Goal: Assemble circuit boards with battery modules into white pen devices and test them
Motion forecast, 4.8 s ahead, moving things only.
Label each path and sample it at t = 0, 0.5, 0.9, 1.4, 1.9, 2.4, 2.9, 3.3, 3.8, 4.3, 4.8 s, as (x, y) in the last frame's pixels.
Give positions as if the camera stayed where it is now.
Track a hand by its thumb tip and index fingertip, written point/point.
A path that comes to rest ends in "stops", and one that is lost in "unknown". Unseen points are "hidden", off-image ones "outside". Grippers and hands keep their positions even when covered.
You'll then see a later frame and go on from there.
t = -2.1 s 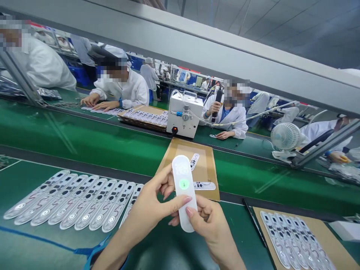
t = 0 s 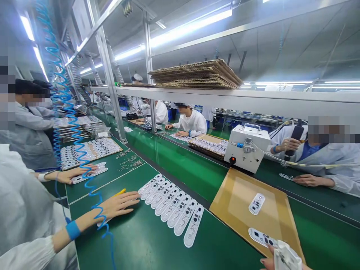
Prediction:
white oval device panel with circuit board: hidden (225, 235) (224, 243) (223, 243) (223, 245) (220, 222) (201, 227) (181, 208) (167, 190) stops
small white battery module: hidden (258, 246) (245, 250) (241, 255) (238, 259) (235, 262) outside outside (247, 269) outside outside
white oval panel with circuit board and wires: (265, 240) (265, 240) (265, 240) (265, 240) (265, 240) (265, 240) (265, 240) (265, 240) (265, 240) (279, 235) (270, 237)
white oval panel with circuit board: (257, 204) (257, 204) (257, 204) (257, 204) (257, 204) (257, 204) (257, 204) (257, 204) (257, 204) (260, 198) (255, 219)
row of white oval panels: (172, 205) (172, 205) (172, 205) (172, 205) (172, 205) (172, 205) (175, 203) (160, 190) (148, 179) (159, 182) (159, 182)
left hand: (155, 208)/(171, 220) (222, 232)/(216, 224) (228, 245)/(220, 235) (228, 238)/(217, 200) (227, 238)/(214, 200) (219, 232)/(223, 211) (200, 231)/(208, 220) (178, 213)/(187, 205) (168, 195)/(172, 188) (265, 229)/(271, 224) (253, 240)/(256, 230)

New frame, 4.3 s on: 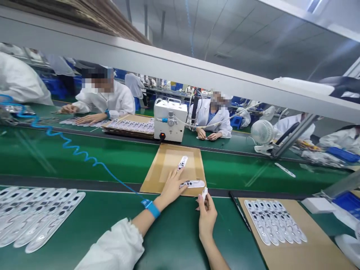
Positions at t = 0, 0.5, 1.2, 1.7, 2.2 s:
small white battery module: (204, 195) (212, 192) (201, 213) (205, 217) (205, 216)
white oval panel with circuit board and wires: (192, 184) (188, 188) (176, 240) (179, 237) (179, 237)
white oval panel with circuit board: (182, 164) (179, 181) (164, 220) (166, 224) (166, 225)
left hand: (186, 184)/(189, 179) (178, 198)/(180, 189) (175, 244)/(179, 235) (175, 249)/(184, 240) (174, 247)/(184, 241)
right hand: (200, 196)/(202, 192) (208, 193)/(209, 190) (189, 231)/(188, 228) (186, 238)/(187, 242) (188, 233)/(189, 240)

